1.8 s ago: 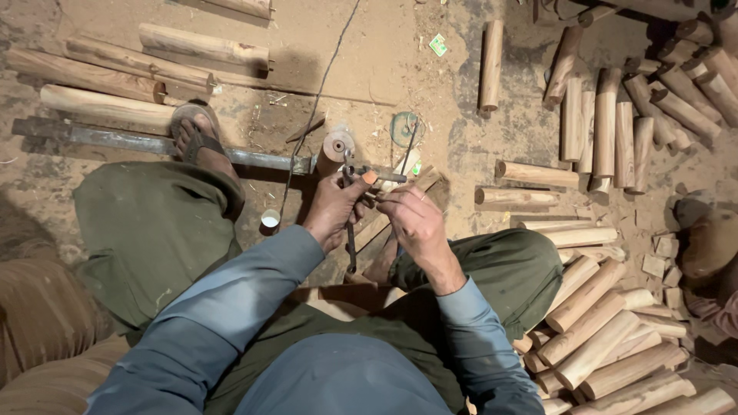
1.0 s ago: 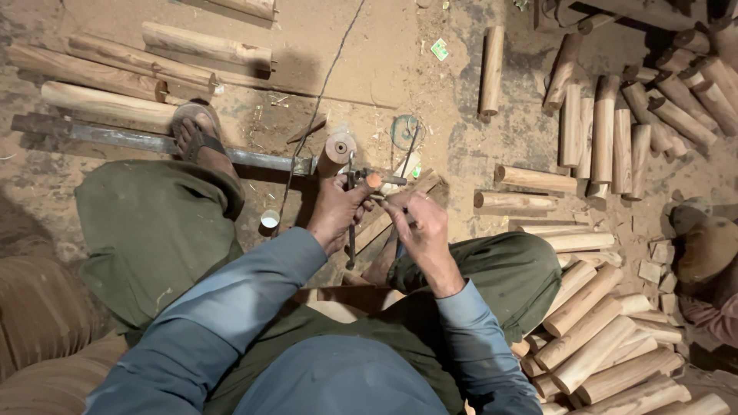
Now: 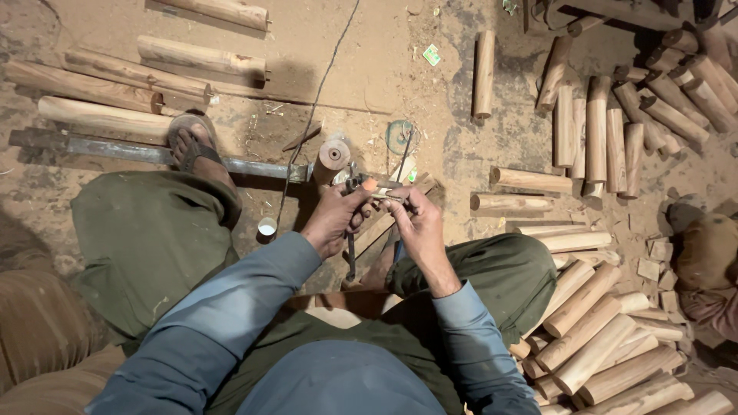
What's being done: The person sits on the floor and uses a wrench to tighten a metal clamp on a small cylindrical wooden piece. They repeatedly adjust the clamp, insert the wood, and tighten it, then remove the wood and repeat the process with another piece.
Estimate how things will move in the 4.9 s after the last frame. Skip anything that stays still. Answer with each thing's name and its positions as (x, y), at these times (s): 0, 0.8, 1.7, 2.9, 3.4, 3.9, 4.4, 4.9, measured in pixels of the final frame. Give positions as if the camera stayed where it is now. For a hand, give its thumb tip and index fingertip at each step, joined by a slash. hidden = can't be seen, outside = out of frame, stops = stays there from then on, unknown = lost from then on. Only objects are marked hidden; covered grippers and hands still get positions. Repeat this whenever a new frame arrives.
right hand: (388, 201)/(388, 198) (386, 204)/(390, 204) (387, 207)/(388, 202) (381, 205)/(397, 191) (390, 199)/(393, 201) (390, 194)/(395, 209) (386, 195)/(394, 203) (376, 204)/(376, 216)

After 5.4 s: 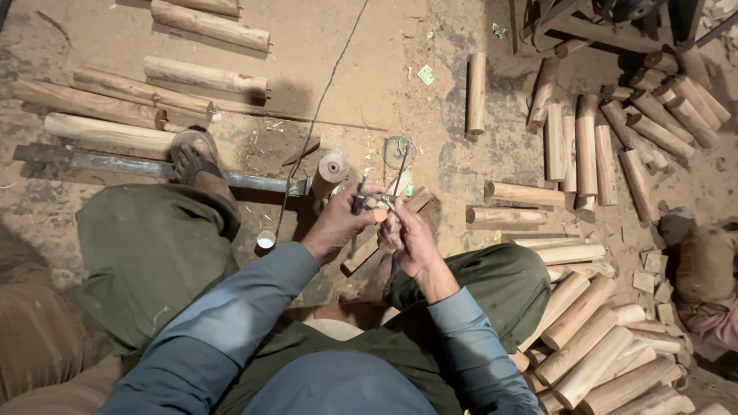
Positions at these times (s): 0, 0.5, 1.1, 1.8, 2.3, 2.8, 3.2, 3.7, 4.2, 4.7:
dark metal wrench: (359, 205) (356, 227) (358, 231) (356, 238) (346, 239) (345, 230) (345, 228) (343, 226) (356, 220) (360, 231)
metal screw bolt with nut: (386, 201) (381, 207) (377, 209) (381, 209) (382, 210) (379, 212) (379, 211) (378, 211) (384, 201) (402, 195)
left hand: (380, 213)/(380, 196) (357, 199)/(367, 195) (362, 200)/(374, 200) (362, 197)/(370, 205) (365, 195)/(363, 206) (365, 200)/(362, 209) (367, 197)/(363, 210) (366, 194)/(363, 206) (381, 211)/(384, 192) (383, 222)/(390, 200)
right hand: (400, 201)/(396, 228) (384, 214)/(381, 205) (380, 217)/(379, 204) (386, 214)/(385, 209) (385, 215)/(387, 210) (378, 220)/(390, 208) (380, 214)/(385, 213) (381, 214)/(392, 202) (388, 209)/(378, 218) (407, 202)/(396, 211)

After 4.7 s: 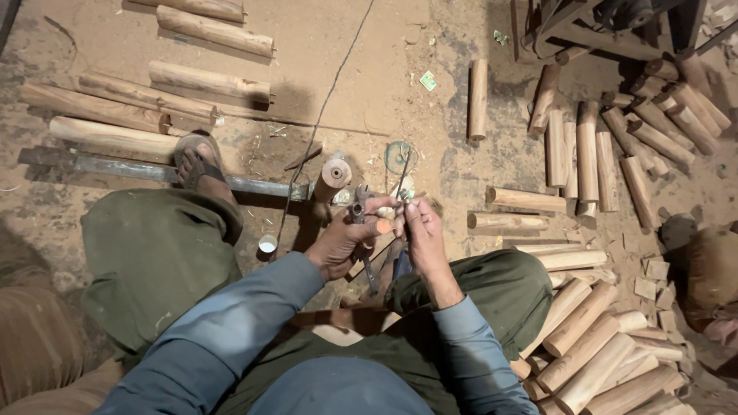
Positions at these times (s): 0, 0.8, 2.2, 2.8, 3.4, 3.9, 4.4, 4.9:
dark metal wrench: (363, 234) (353, 205) (373, 230) (372, 236) (350, 217) (351, 219) (357, 224) (353, 228)
metal screw bolt with nut: (405, 198) (390, 208) (392, 221) (390, 231) (385, 209) (385, 217) stops
left hand: (386, 225)/(393, 203) (377, 214)/(371, 206) (394, 229)/(387, 212) (398, 240)/(385, 221) (378, 218)/(372, 206) (381, 219)/(374, 210) (383, 224)/(384, 218) (376, 213)/(373, 207)
right hand: (410, 205)/(399, 213) (400, 217)/(388, 229) (407, 219)/(399, 220) (402, 223)/(394, 238) (394, 218)/(386, 216) (385, 222)/(380, 225) (389, 229)/(376, 228) (381, 221)/(377, 217)

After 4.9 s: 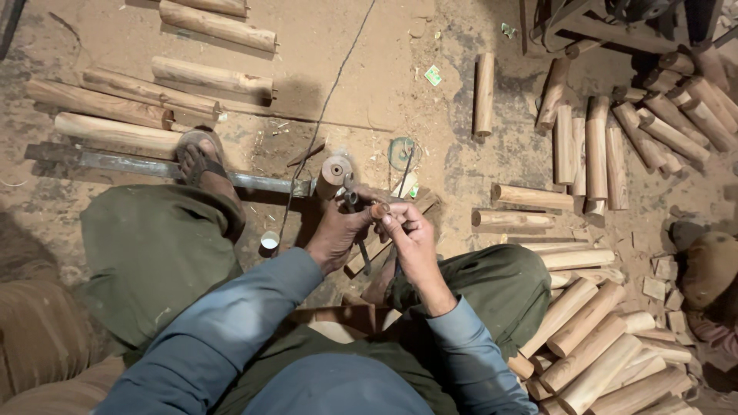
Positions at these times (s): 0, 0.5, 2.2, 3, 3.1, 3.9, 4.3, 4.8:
dark metal wrench: (357, 225) (368, 211) (239, 101) hidden hidden hidden hidden (279, 43)
metal screw bolt with nut: (386, 211) hidden hidden hidden hidden hidden hidden (324, 217)
left hand: (380, 210)/(378, 204) (395, 224)/(398, 216) (265, 18)/(266, 19) (270, 9)/outside (271, 8)/outside (265, 15)/outside outside (299, 40)/(273, 15)
right hand: (386, 217)/(381, 213) (396, 224)/(379, 211) (290, 229)/(291, 224) (288, 233)/(288, 228) (288, 234)/(288, 229) (288, 234)/(288, 230) (290, 235)/(289, 230) (333, 214)/(330, 211)

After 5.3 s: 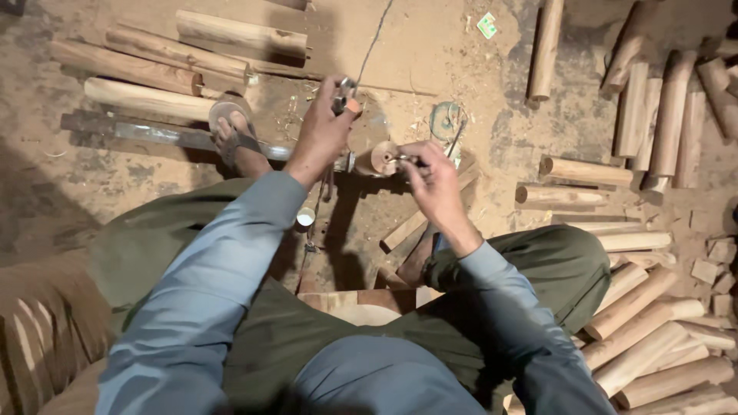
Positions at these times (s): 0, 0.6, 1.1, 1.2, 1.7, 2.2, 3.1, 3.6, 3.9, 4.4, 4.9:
dark metal wrench: (341, 104) (364, 141) (368, 151) (370, 153) (373, 154) (372, 152) (371, 144) (370, 145) (359, 206) (355, 207) (361, 210)
metal screw bolt with nut: (401, 159) (398, 157) (393, 159) (392, 161) (396, 162) (394, 160) (394, 152) (389, 149) stops
long rectangular wooden block: (430, 211) (430, 211) (430, 211) (430, 211) (430, 211) (435, 207) (428, 194) (418, 192) (415, 183) (484, 173) (504, 228)
left hand: (355, 104)/(348, 81) (381, 160)/(379, 143) (386, 166)/(383, 144) (386, 168)/(384, 154) (393, 169)/(388, 156) (393, 166)/(388, 156) (391, 156)/(380, 145) (386, 161)/(379, 140) (370, 171)/(369, 159) (373, 182)/(369, 151) (378, 189)/(369, 157)
right hand: (404, 162)/(402, 148) (398, 164)/(395, 149) (397, 168)/(395, 149) (421, 162)/(429, 141) (412, 208)/(438, 209) (433, 200)/(456, 200) (436, 283)/(452, 247) (430, 281)/(449, 243) (425, 272)/(445, 233) (440, 256)/(456, 221) (441, 256)/(457, 221)

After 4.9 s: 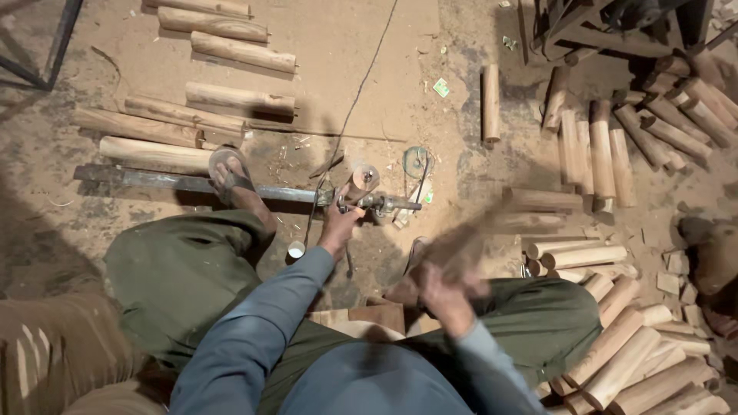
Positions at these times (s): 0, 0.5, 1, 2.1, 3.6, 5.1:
dark metal wrench: (347, 234) (347, 206) (353, 206) (349, 207) hidden (412, 217)
long rectangular wooden block: (473, 233) (434, 200) (392, 176) (440, 198) (397, 203) (455, 177)
left hand: (361, 213)/(351, 188) (361, 210)/(348, 179) (367, 218)/(352, 174) (363, 207)/(345, 171) (350, 208)/(337, 182) (358, 212)/(368, 206)
right hand: (417, 248)/(427, 216) (422, 235)/(436, 219) (390, 219)/(401, 213) (451, 251)/(462, 230) (427, 186)/(426, 178) (411, 237)/(401, 250)

